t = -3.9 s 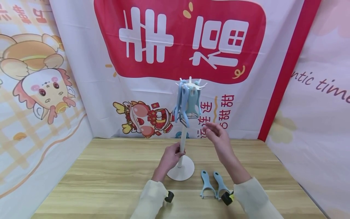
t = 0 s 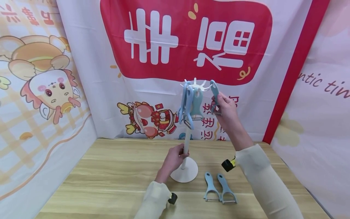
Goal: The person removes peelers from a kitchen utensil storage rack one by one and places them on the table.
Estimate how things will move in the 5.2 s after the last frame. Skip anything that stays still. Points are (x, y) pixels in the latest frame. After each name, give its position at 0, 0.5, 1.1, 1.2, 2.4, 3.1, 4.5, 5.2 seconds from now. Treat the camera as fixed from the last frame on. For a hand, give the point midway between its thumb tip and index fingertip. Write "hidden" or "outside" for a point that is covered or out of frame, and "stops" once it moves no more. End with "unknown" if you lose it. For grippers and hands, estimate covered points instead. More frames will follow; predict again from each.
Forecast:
light blue peeler: (215, 98) (218, 105) (220, 117) (220, 119) (225, 132) (226, 140) (233, 156) (236, 164)
right hand: (212, 95) (213, 99) (216, 109) (216, 111) (221, 127) (223, 134) (229, 151) (232, 158)

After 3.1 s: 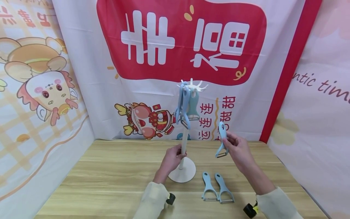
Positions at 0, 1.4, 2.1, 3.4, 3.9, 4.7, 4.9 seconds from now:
light blue peeler: (223, 139) (230, 155) (233, 163) (237, 174) (240, 179) (240, 183) (240, 185)
right hand: (220, 134) (226, 151) (229, 157) (235, 171) (237, 175) (237, 180) (237, 181)

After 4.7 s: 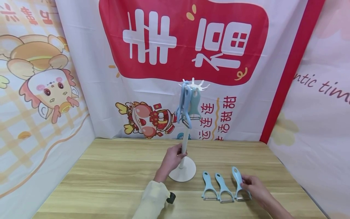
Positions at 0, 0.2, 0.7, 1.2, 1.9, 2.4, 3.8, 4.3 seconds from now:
right hand: (237, 180) (237, 180) (237, 181) (236, 181) (232, 168) (220, 158) (201, 115) (192, 107)

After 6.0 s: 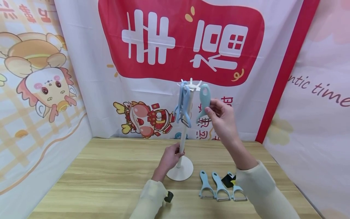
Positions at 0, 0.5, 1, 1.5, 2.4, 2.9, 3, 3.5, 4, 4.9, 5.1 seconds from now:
pale teal peeler: (205, 104) (212, 107) (218, 113) (222, 118) (226, 127) (229, 131) (230, 132) (232, 138) (235, 145) (241, 156) (242, 158)
right hand: (202, 105) (209, 108) (214, 113) (218, 118) (222, 128) (226, 132) (226, 132) (229, 138) (232, 145) (237, 155) (238, 156)

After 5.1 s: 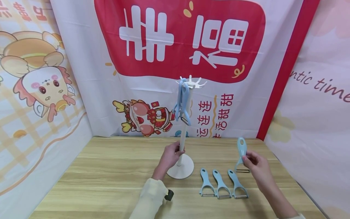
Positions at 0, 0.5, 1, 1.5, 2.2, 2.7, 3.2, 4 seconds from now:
pale teal peeler: (243, 155) (245, 160) (248, 164) (250, 167) (252, 175) (252, 179) (250, 181) (248, 182)
right hand: (239, 154) (242, 160) (245, 164) (247, 168) (249, 173) (249, 176) (247, 179) (245, 177)

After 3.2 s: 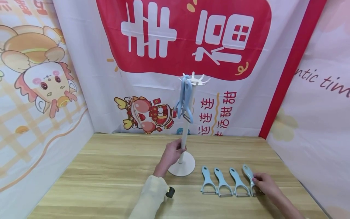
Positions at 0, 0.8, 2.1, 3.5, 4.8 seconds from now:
left hand: (183, 146) (183, 146) (183, 147) (182, 147) (174, 114)
right hand: (248, 177) (247, 175) (211, 148) (180, 141) (178, 144)

